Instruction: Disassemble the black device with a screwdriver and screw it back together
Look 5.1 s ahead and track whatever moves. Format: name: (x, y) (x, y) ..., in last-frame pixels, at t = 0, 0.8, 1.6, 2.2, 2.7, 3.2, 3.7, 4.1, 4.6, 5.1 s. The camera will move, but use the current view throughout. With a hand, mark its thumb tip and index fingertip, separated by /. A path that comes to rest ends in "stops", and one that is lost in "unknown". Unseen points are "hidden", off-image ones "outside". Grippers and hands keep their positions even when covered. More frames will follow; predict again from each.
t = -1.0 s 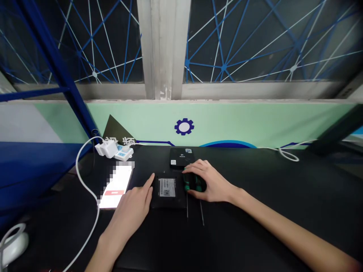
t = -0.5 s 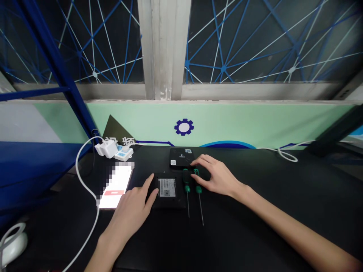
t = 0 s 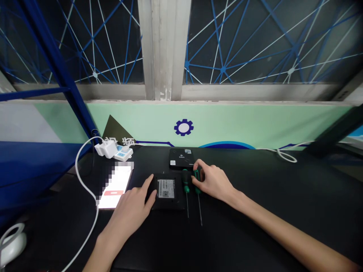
green and black screwdriver: (198, 191) (193, 161) (189, 167) (179, 171) (182, 170) (184, 168) (187, 165) (184, 173) stops
left hand: (154, 190)/(152, 174) (152, 193)/(152, 176) (152, 192)/(152, 175) (153, 192)/(151, 176) (153, 192)/(151, 176) (153, 190)/(151, 174) (153, 189)/(152, 175) (153, 190)/(155, 177) (156, 191)/(162, 184) (156, 191)/(162, 185)
right hand: (194, 177)/(196, 172) (205, 156)/(210, 157) (199, 160)/(199, 158) (190, 169)/(188, 164) (192, 167)/(191, 164) (193, 165)/(192, 162) (199, 161)/(197, 159) (194, 165)/(192, 164) stops

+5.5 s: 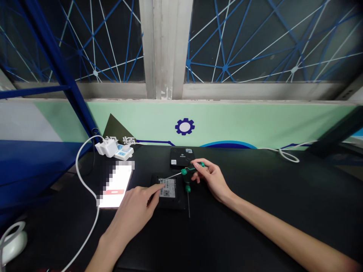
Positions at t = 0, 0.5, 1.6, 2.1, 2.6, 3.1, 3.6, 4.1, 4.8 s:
green and black screwdriver: (184, 172) (180, 172) (181, 172) (181, 171) (181, 171) (188, 170) (189, 170) (198, 165) (197, 165)
left hand: (158, 191)/(165, 186) (154, 189)/(156, 174) stops
right hand: (194, 163)/(191, 164) (191, 166)/(189, 164) (191, 165)/(188, 164) (192, 164)/(189, 164) (192, 164)/(189, 163) (200, 159)/(195, 163) (200, 158)/(196, 161) (209, 152)/(207, 156) (206, 152)/(205, 157)

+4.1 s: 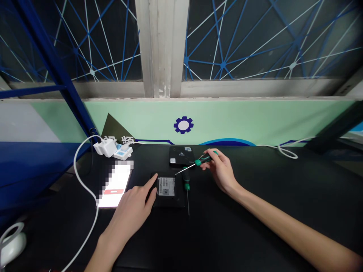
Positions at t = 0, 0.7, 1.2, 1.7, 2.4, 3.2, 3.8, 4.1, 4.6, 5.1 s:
green and black screwdriver: (197, 163) (196, 163) (195, 162) (185, 171) (191, 173) (191, 178) (191, 170) (192, 169) (192, 168) (193, 165)
right hand: (207, 150)/(206, 154) (205, 150)/(204, 155) (206, 151)/(204, 154) (195, 160)/(194, 162) (197, 157)/(196, 162) (196, 160)/(195, 164) (201, 156)/(200, 159) (201, 156)/(200, 159) (202, 155)/(200, 158) (201, 155)/(203, 156)

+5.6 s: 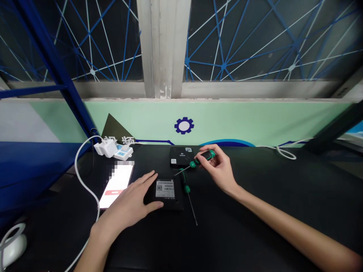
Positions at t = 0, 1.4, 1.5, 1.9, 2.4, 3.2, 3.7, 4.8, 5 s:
green and black screwdriver: (192, 165) (182, 158) (182, 159) (183, 162) (181, 160) stops
right hand: (198, 156)/(201, 152) (176, 158)/(176, 157) (175, 160)/(175, 161) (177, 162)/(176, 163) (177, 164)/(173, 159) (175, 168)/(178, 171) (175, 167)/(181, 169) (174, 167)/(177, 169) (176, 166)/(174, 166)

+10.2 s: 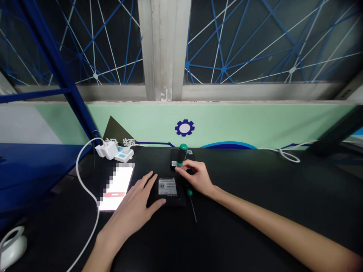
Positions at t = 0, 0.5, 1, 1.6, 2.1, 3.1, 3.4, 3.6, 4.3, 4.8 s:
green and black screwdriver: (179, 164) (179, 163) (179, 164) (184, 158) (184, 157) (185, 159) (182, 161) stops
left hand: (163, 199)/(158, 174) (164, 199)/(162, 176) (164, 199)/(161, 177) (164, 201)/(164, 180) (159, 189)/(160, 182) (160, 192)/(157, 181) (160, 193)/(154, 175) stops
right hand: (176, 169)/(178, 171) (177, 168)/(175, 169) (175, 169)/(179, 171) (180, 162)/(182, 165) (180, 161)/(183, 165) (180, 164)/(182, 166) (178, 166)/(180, 168) stops

